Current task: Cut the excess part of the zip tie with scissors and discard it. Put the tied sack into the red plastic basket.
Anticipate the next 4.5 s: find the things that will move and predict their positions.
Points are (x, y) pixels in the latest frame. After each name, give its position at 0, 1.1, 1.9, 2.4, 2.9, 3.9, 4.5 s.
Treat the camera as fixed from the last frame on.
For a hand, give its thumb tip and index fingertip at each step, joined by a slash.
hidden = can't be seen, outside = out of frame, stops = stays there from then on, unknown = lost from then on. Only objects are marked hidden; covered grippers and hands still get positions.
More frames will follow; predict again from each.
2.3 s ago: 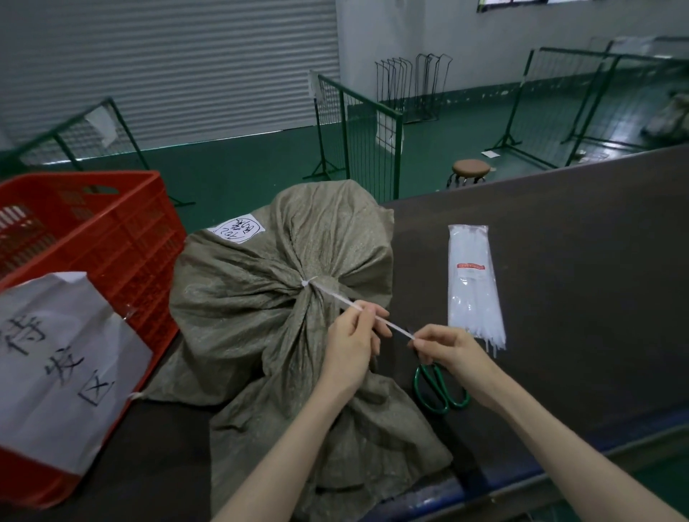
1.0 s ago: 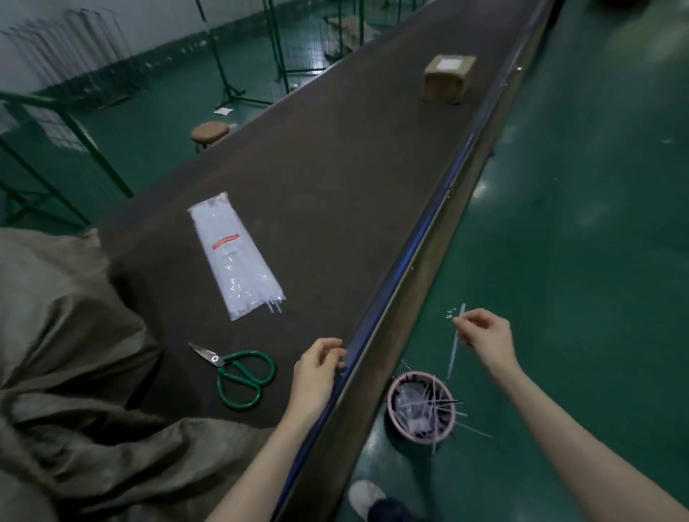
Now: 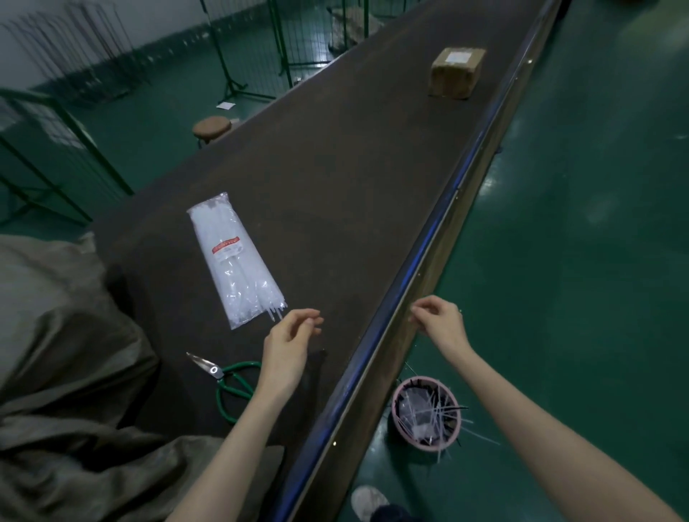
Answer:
gray-green woven sack: (70, 398) (70, 398) (70, 418) (74, 418) (72, 410) outside outside
left hand: (309, 321)/(320, 314) outside outside outside outside unknown
right hand: (413, 311)/(410, 311) outside/(29, 309) (6, 347)/(73, 313) outside/(59, 317) (8, 343)/(56, 309) outside unknown

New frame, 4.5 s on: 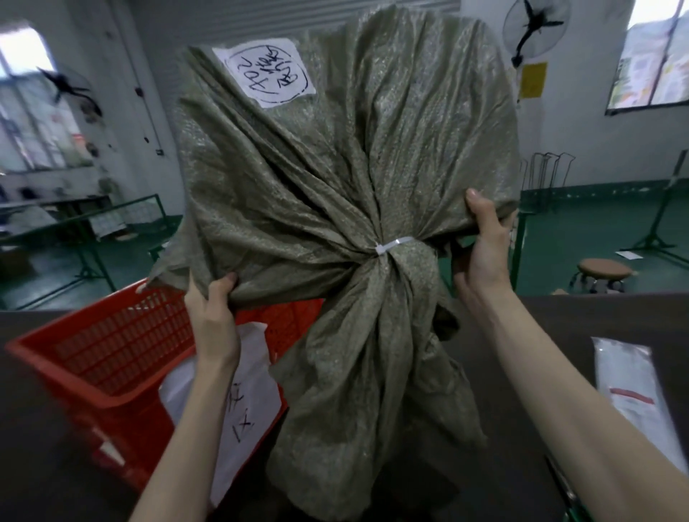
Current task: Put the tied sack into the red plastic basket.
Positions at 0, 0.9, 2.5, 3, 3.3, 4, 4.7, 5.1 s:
gray-green woven sack: (355, 231) (219, 262) (246, 333) (248, 331) (251, 327) (211, 296) (190, 313) (191, 316)
left hand: (229, 273)/(223, 244) (112, 306)/(98, 281) (190, 321)/(184, 312) (275, 379)/(284, 312) (277, 340)/(284, 315) (221, 278)/(219, 268) (215, 312)/(205, 307) (234, 311)/(233, 321)
right hand: (465, 193)/(492, 194) (288, 176)/(305, 178) (269, 254)/(267, 252) (304, 302)/(292, 299) (293, 292)/(290, 292) (271, 316)/(255, 280) (265, 282)/(267, 295) (255, 279)/(277, 267)

